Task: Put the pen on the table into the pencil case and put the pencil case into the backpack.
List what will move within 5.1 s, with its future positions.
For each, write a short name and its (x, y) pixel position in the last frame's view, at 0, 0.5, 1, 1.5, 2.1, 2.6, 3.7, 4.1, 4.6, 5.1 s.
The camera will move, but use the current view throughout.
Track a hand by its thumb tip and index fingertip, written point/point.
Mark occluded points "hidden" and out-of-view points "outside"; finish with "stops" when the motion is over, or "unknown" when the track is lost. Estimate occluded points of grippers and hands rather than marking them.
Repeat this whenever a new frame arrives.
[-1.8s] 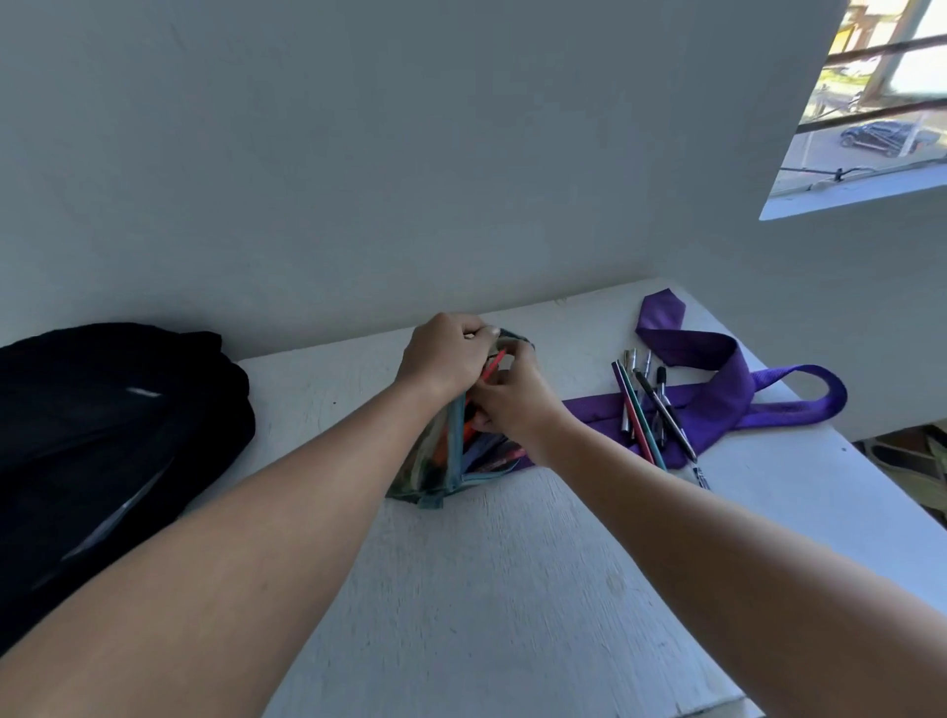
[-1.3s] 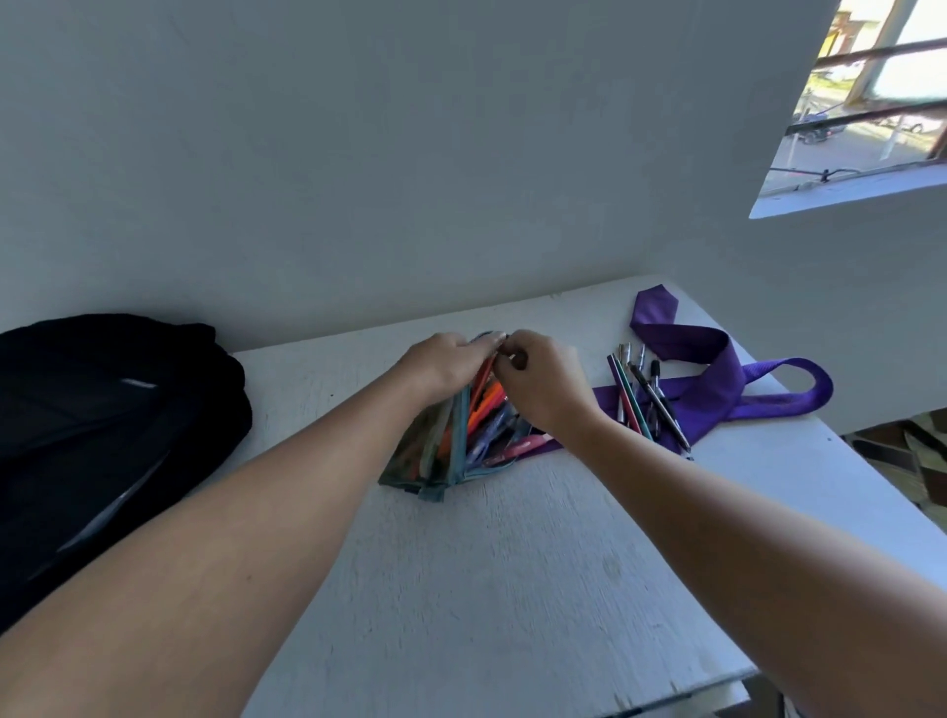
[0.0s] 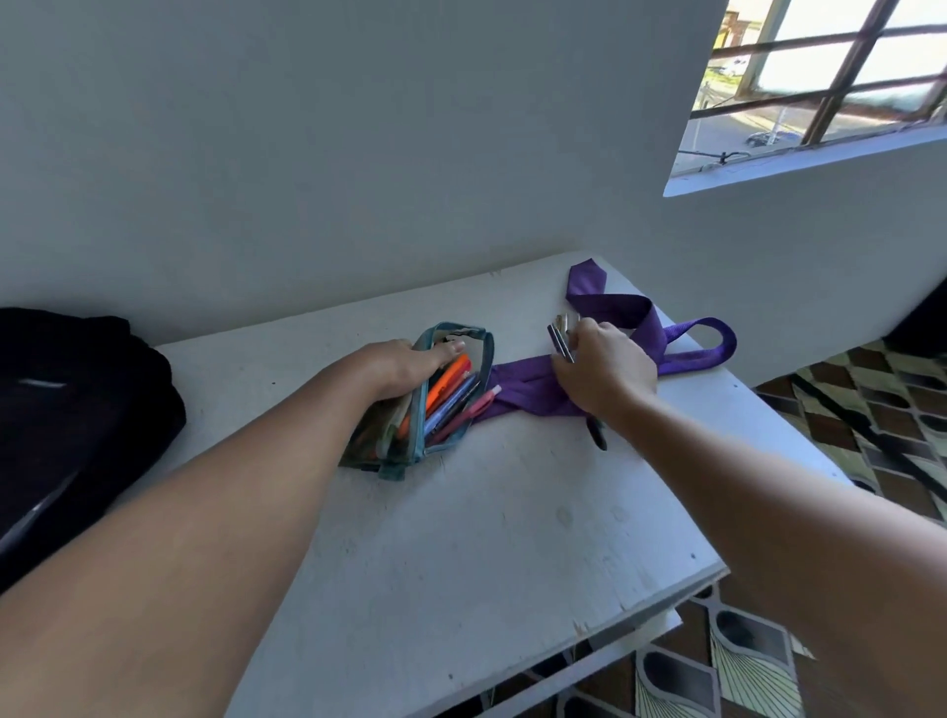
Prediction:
green and purple pencils: (571, 363) (556, 343) (483, 346) (487, 339) (456, 354) (457, 353) (450, 359) hidden hidden hidden
white and silver pens: (564, 330) (564, 330) (564, 330) (564, 330) (564, 330) (564, 330) (564, 330) (564, 330) (552, 329) (544, 329)
left hand: (469, 339)/(412, 360) (467, 339)/(414, 362) (449, 322)/(416, 356) (451, 322)/(422, 355) (436, 308)/(417, 335) (443, 313)/(420, 351) (445, 307)/(442, 335) (458, 324)/(451, 334) (457, 335)/(409, 363) (458, 337)/(413, 361)
right hand: (562, 349)/(577, 342) (551, 321)/(557, 343) (468, 340)/(463, 353) (467, 345)/(463, 350) (424, 348)/(440, 372) (456, 336)/(464, 344) (448, 343)/(449, 364) (447, 349)/(441, 358) (491, 322)/(516, 326) (550, 362)/(556, 335)

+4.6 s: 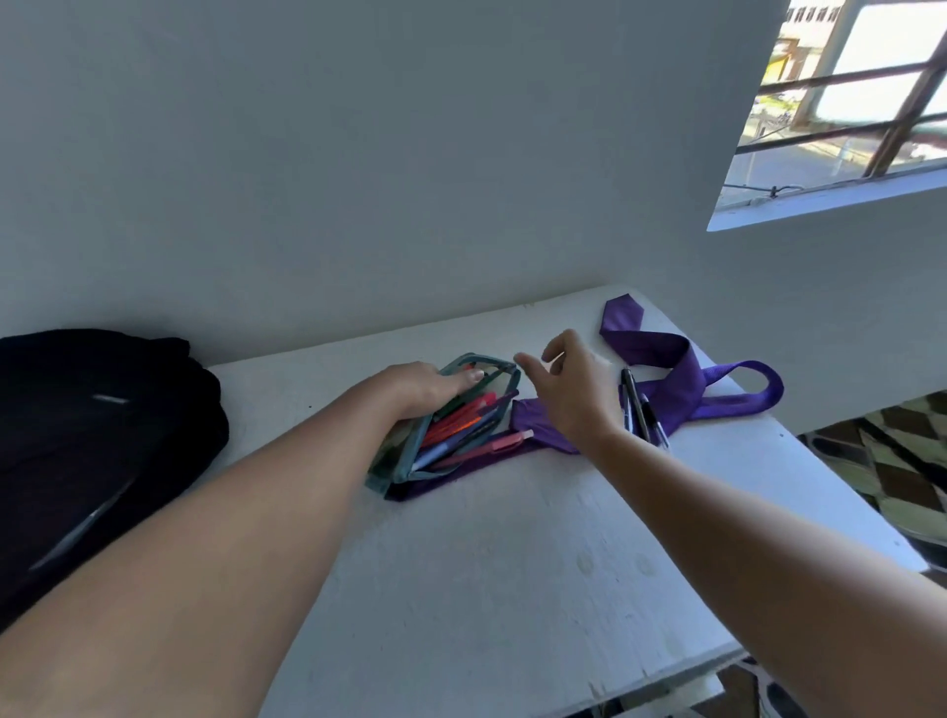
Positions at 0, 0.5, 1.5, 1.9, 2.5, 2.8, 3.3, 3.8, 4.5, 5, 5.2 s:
white and silver pens: (575, 383) (570, 373) (523, 391) (493, 404) (444, 438) hidden hidden hidden hidden hidden hidden
black pens: (639, 409) (639, 409) (639, 409) (639, 409) (639, 409) (639, 409) (643, 431) (624, 411) (485, 395) (493, 379) (480, 399)
left hand: (486, 369)/(438, 393) (486, 371)/(443, 391) (485, 368)/(437, 390) (469, 351)/(439, 383) (446, 426)/(458, 395) (459, 417)/(451, 395) (472, 408)/(444, 390) (479, 408)/(439, 385) (448, 395)/(444, 364) (444, 425)/(466, 390) (421, 448)/(451, 380)
right hand: (519, 357)/(544, 362) (580, 399)/(588, 371) (520, 402)/(514, 392) (474, 436)/(467, 408) (457, 392)/(445, 410) (569, 360)/(568, 369) (642, 424)/(665, 406) (632, 421)/(637, 405) (476, 379)/(481, 380) (495, 361)/(482, 371) (483, 387)/(477, 396)

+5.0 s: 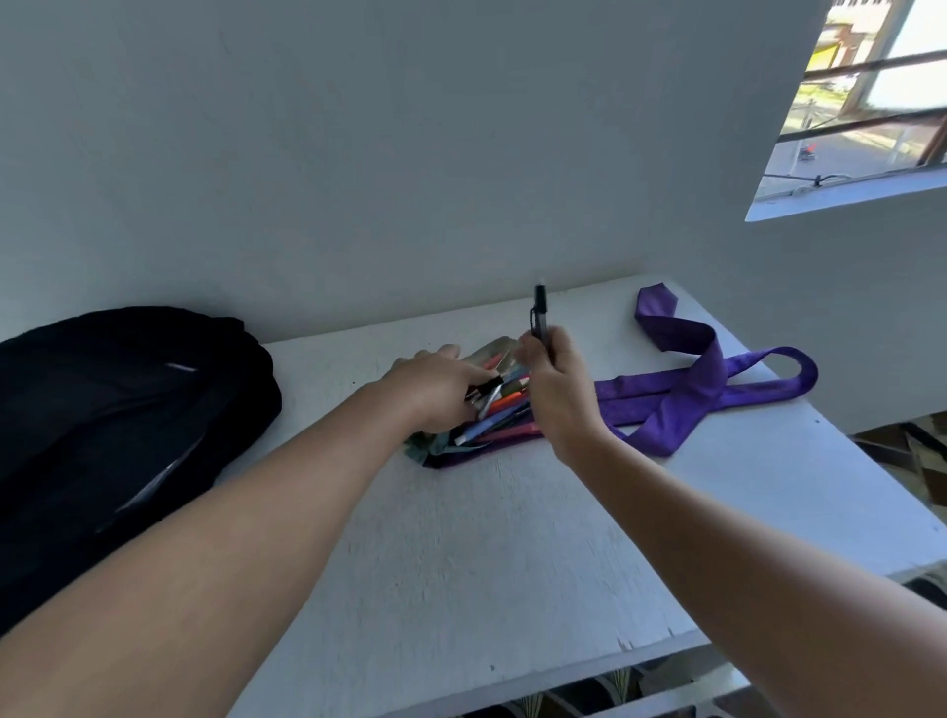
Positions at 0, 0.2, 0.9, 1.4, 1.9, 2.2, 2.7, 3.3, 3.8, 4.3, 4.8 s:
clear pencil case with teal zipper: (476, 400) (467, 403) (469, 398) (475, 399) (482, 388) (458, 375) (421, 388) (424, 395) (424, 406) (426, 406) (439, 410)
black pens: (540, 335) (526, 351) (485, 393) hidden hidden hidden hidden hidden hidden hidden hidden
left hand: (480, 401)/(501, 369) (458, 421)/(486, 359) (455, 375)/(460, 349) (454, 447)/(457, 422) (449, 429)/(446, 430) (425, 412)/(412, 421) (376, 396)/(370, 406) (404, 395)/(378, 410) (412, 341)/(433, 336) (410, 341)/(444, 330) (462, 386)/(453, 342)
right hand: (531, 340)/(518, 348) (519, 364)/(513, 372) (513, 404)/(471, 373) (519, 388)/(493, 371) (522, 414)/(508, 397) (495, 380)/(473, 367) (449, 341)/(446, 348) (471, 344)/(446, 327) (457, 350)/(432, 343) (466, 367)/(451, 373) (469, 374)/(443, 349)

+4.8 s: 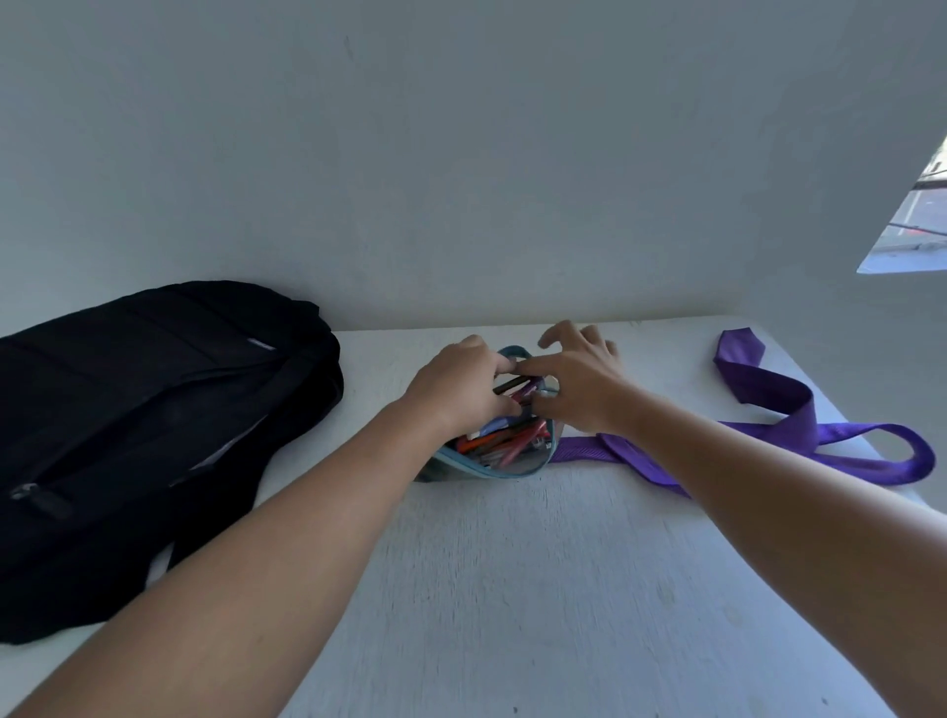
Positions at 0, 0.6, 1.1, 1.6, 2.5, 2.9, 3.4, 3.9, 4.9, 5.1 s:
clear pencil case with teal zipper: (496, 426) (507, 414) (472, 403) (477, 402) (448, 422) (477, 427) (493, 402) (366, 386) (167, 380) (165, 375)
black backpack: (154, 435) (154, 435) (154, 435) (154, 435) (154, 435) (154, 435) (154, 435) (154, 435) (127, 461) (128, 460)
left hand: (523, 407)/(519, 360) (498, 396)/(490, 393) (387, 424)/(409, 399) (404, 413)/(409, 416) (380, 436)/(387, 446) (500, 448)/(471, 381) (490, 428)/(459, 386) (287, 398)/(292, 330) (110, 344)/(115, 358) (99, 337)/(97, 352)
right hand: (531, 395)/(508, 366) (560, 363)/(545, 324) (559, 335)/(566, 317) (563, 341)/(560, 331) (463, 388)/(482, 407) (493, 398)/(499, 419) (540, 383)/(566, 382) (364, 363)/(374, 378) (162, 340)/(199, 374) (164, 341)/(178, 369)

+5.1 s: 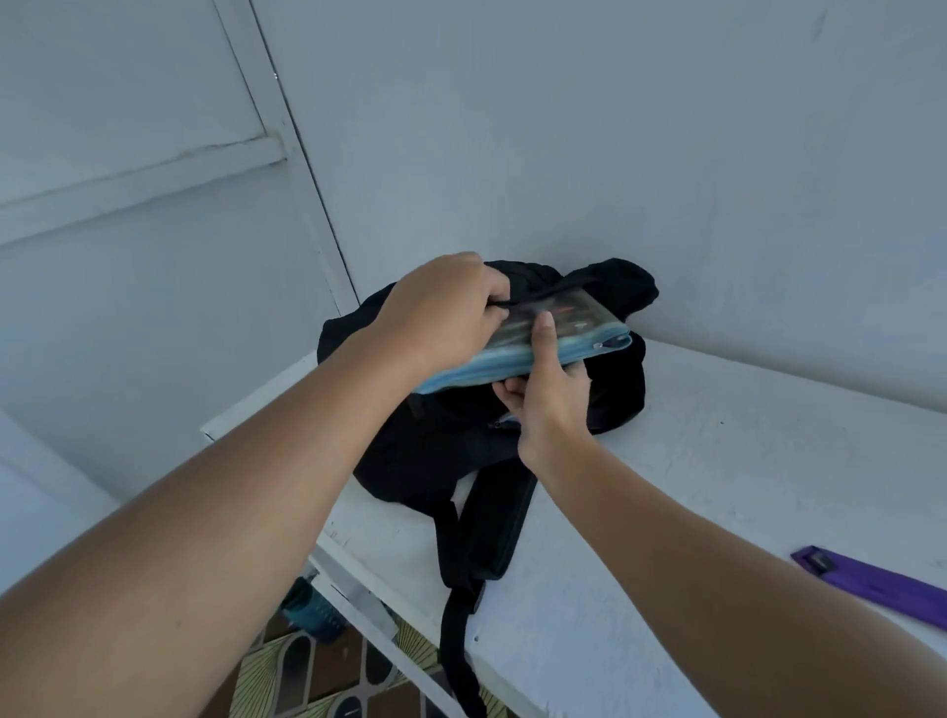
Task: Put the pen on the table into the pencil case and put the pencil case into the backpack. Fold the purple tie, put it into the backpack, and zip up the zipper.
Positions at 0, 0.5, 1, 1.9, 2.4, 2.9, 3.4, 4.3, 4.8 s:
clear pencil case with teal zipper: (525, 343) (521, 335) (522, 298) hidden hidden hidden hidden hidden hidden
purple necktie: (880, 583) (880, 583) (880, 583) (880, 583) outside outside (946, 591) (875, 567) (935, 568)
black backpack: (471, 400) (480, 389) (483, 372) (573, 384) stops
left hand: (506, 301)/(497, 312) (527, 279)/(515, 293) (522, 270)/(519, 287) outside outside outside (716, 490)/(710, 476) (664, 512)/(639, 493) (742, 372)/(779, 344)
right hand: (539, 316)/(531, 340) (493, 329)/(503, 336) (444, 366)/(443, 353) outside/(932, 470) outside outside outside (875, 501)/(871, 477) outside/(922, 358)

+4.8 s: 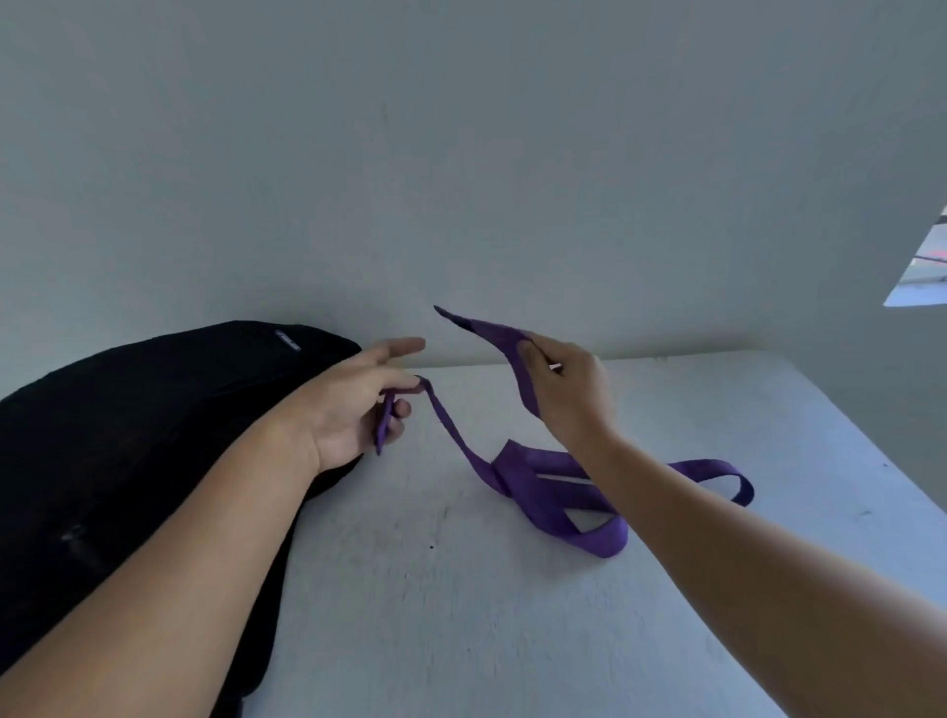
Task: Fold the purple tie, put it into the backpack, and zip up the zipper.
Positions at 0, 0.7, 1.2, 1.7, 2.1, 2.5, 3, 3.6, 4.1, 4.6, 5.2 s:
purple necktie: (547, 477) (533, 466) (553, 459) (562, 451) (569, 444) (555, 431) (548, 440) (553, 410) (541, 409) (525, 386) (502, 289)
left hand: (409, 385)/(428, 354) (490, 350)/(502, 370) (531, 351)/(521, 384) (524, 342)/(525, 335) (542, 333)/(522, 329) (526, 275)/(539, 273) (458, 303)/(483, 310) (499, 487)/(461, 440) (530, 377)/(530, 375) (548, 437)/(534, 345) (473, 265)/(471, 270)
right hand: (529, 340)/(513, 337) (504, 391)/(486, 375) (533, 380)/(520, 374) (539, 364)/(529, 364) (545, 340)/(526, 340) (491, 404)/(496, 403) (507, 430)/(505, 419) (557, 361)/(537, 356) (556, 377)/(552, 337) (573, 357)/(546, 331) (603, 370)/(585, 367)

